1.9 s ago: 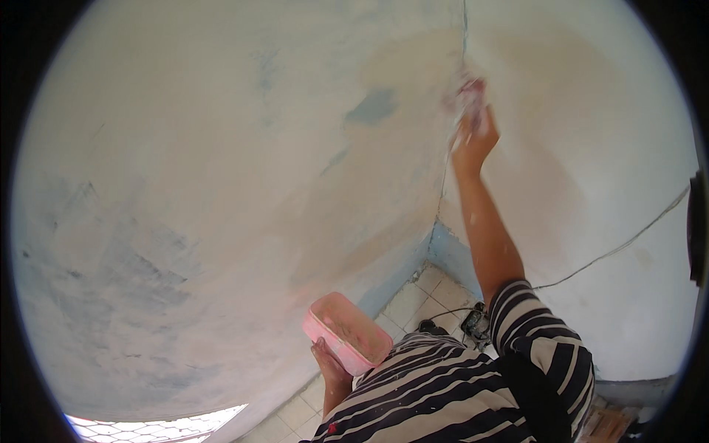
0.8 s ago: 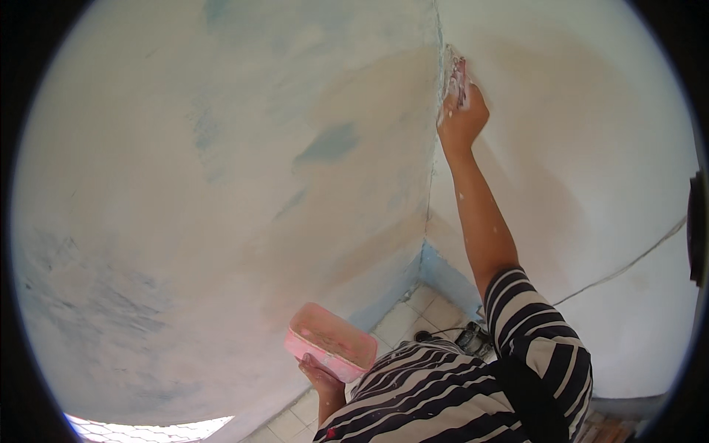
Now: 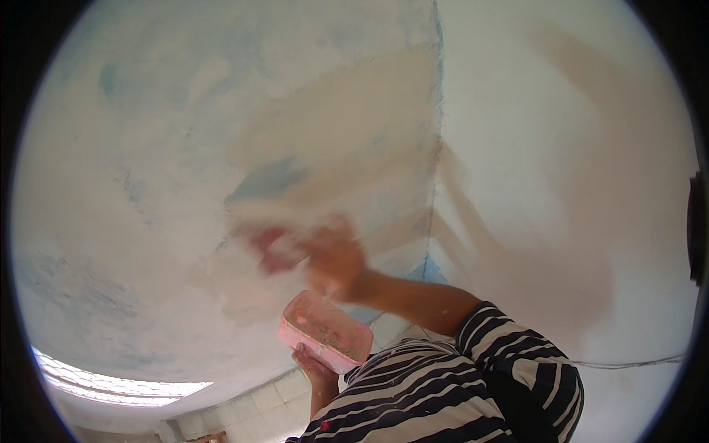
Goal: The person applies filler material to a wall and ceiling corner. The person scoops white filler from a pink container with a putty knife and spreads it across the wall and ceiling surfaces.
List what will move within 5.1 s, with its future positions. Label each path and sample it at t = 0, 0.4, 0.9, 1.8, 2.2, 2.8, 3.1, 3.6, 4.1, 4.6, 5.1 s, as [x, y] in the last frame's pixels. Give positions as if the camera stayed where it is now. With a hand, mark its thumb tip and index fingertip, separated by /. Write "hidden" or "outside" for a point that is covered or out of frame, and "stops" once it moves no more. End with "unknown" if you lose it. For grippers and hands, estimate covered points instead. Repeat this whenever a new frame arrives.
pink plastic container: [325, 331] [319, 336] [315, 333] [333, 325] [330, 327] [318, 336] [319, 342] [319, 341] [321, 334] [330, 334] [346, 326]
red putty knife: [271, 248] [312, 198] [366, 197] [409, 260] [372, 332] [368, 343] [420, 293] [361, 312] [378, 329] [382, 353] [392, 350]
left hand: [299, 347]/[299, 334] [291, 349]/[296, 334] [289, 348]/[288, 335] [300, 328]/[316, 316] [296, 326]/[319, 309] [281, 333]/[303, 318] [282, 340]/[298, 321] [289, 334]/[300, 310] [291, 327]/[301, 303] [297, 333]/[314, 304] [316, 330]/[328, 292]
right hand: [308, 264]/[291, 247] [327, 224]/[320, 197] [369, 217]/[368, 204] [424, 286]/[428, 268] [400, 342]/[390, 335] [390, 356]/[386, 347] [451, 309]/[444, 291] [381, 302]/[353, 285] [386, 318]/[363, 304] [384, 340]/[366, 326] [395, 339]/[380, 321]

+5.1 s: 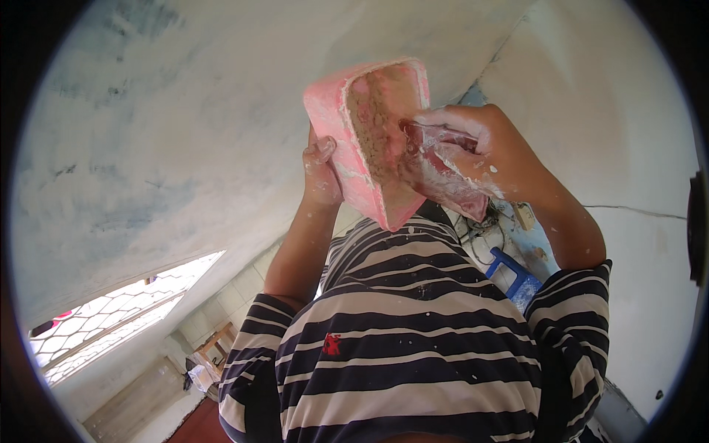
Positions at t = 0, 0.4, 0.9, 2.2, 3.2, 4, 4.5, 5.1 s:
pink plastic container: [368, 138] [388, 121] [391, 114] [395, 107] [378, 123] stops
red putty knife: [441, 168] [438, 179] [461, 152] outside outside outside outside outside
left hand: [328, 140]/[340, 96] [366, 119]/[365, 86] [358, 102]/[373, 90] [371, 129]/[341, 109] [356, 140]/[327, 126] [356, 144]/[339, 129] stops
right hand: [447, 151]/[423, 125] [437, 150]/[412, 130] [481, 131]/[466, 114] [482, 13]/outside [517, 13]/[529, 2] [513, 9]/outside [515, 12]/[524, 2] [523, 14]/[533, 3]

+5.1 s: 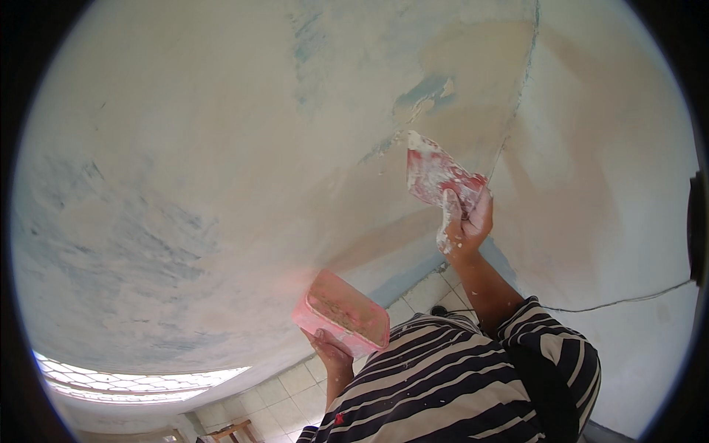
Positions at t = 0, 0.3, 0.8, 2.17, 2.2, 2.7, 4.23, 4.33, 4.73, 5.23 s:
red putty knife: [439, 174] [434, 175] [437, 170] [379, 211] [397, 212] [466, 146] [408, 139] [484, 73] [477, 81] [493, 65]
left hand: [315, 331]/[308, 314] [315, 330]/[310, 313] [315, 331]/[314, 317] [312, 338]/[307, 320] [312, 339]/[306, 320] [313, 332]/[301, 312] [308, 331]/[292, 312] stops
right hand: [452, 194]/[462, 175] [446, 185]/[456, 163] [450, 175]/[459, 150] [412, 213]/[402, 203] [406, 225]/[396, 216] [446, 148]/[446, 136] [417, 117]/[408, 111] [468, 92]/[461, 85] [468, 94]/[463, 84] [477, 79]/[477, 70]

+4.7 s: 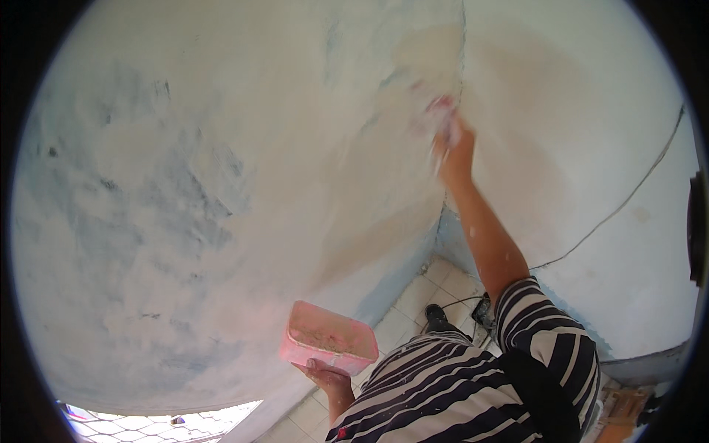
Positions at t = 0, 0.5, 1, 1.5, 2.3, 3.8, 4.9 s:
red putty knife: [440, 114] [456, 92] [462, 84] [426, 110] [331, 196] [272, 262] [364, 120]
right hand: [433, 128]/[426, 119] [441, 109]/[440, 99] [457, 99]/[455, 97] [413, 137]/[417, 132] [356, 205]/[354, 190] [315, 264]/[295, 249] [379, 155]/[370, 125]

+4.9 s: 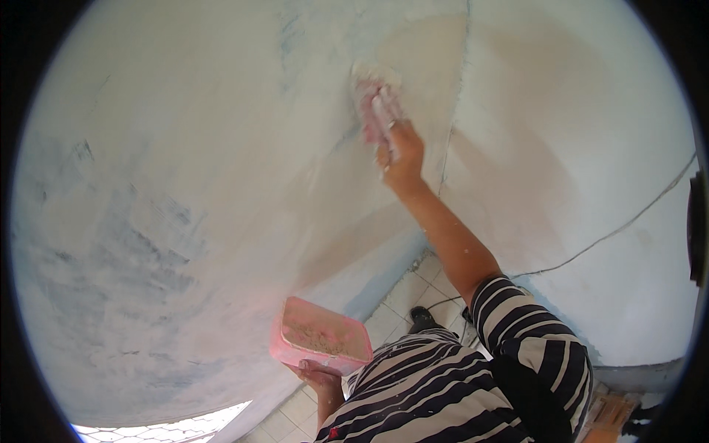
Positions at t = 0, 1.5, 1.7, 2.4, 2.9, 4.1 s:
red putty knife: [376, 100] [349, 145] [417, 130] [380, 111] [375, 125] [278, 223]
right hand: [388, 140]/[382, 106] [366, 179]/[360, 150] [402, 145]/[396, 121] [386, 133]/[383, 106] [382, 143]/[384, 122] [316, 222]/[301, 200]

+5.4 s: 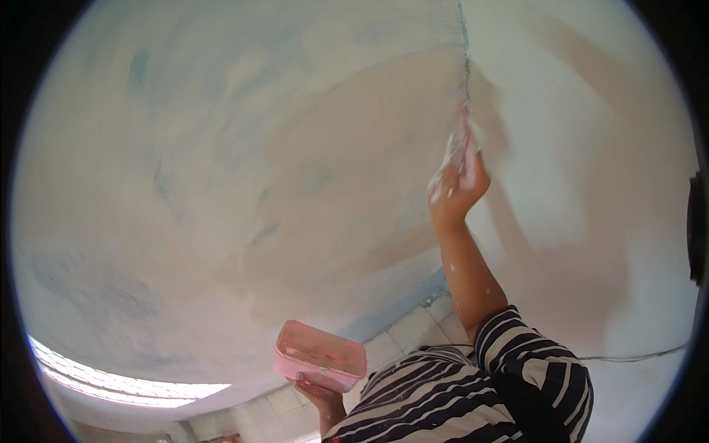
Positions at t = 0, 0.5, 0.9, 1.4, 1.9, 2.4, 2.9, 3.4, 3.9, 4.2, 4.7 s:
pink plastic container: [319, 357] [321, 354] [325, 359] [327, 358] [325, 361] [322, 356] [323, 359] [321, 363] [337, 345] [330, 354] [327, 355]
red putty knife: [461, 135] [391, 210] [415, 149] [455, 138] [497, 128] [540, 119] [485, 212] [421, 266] [349, 186] [532, 50] [496, 35]
left hand: [292, 378]/[290, 353] [297, 381]/[287, 353] [300, 384]/[289, 358] [294, 371]/[294, 349] [288, 371]/[296, 353] [287, 374]/[288, 344] [289, 375]/[288, 348] [290, 380]/[288, 342] [311, 365]/[302, 349] [302, 376]/[299, 352] [294, 379]/[296, 355]
right hand: [436, 164]/[440, 141] [401, 235]/[391, 213] [419, 200]/[417, 168] [419, 194]/[442, 157] [469, 164]/[480, 139] [511, 163]/[504, 170] [470, 236]/[464, 223] [438, 280]/[430, 244] [381, 229]/[368, 210] [505, 102]/[497, 90] [469, 110]/[460, 94]

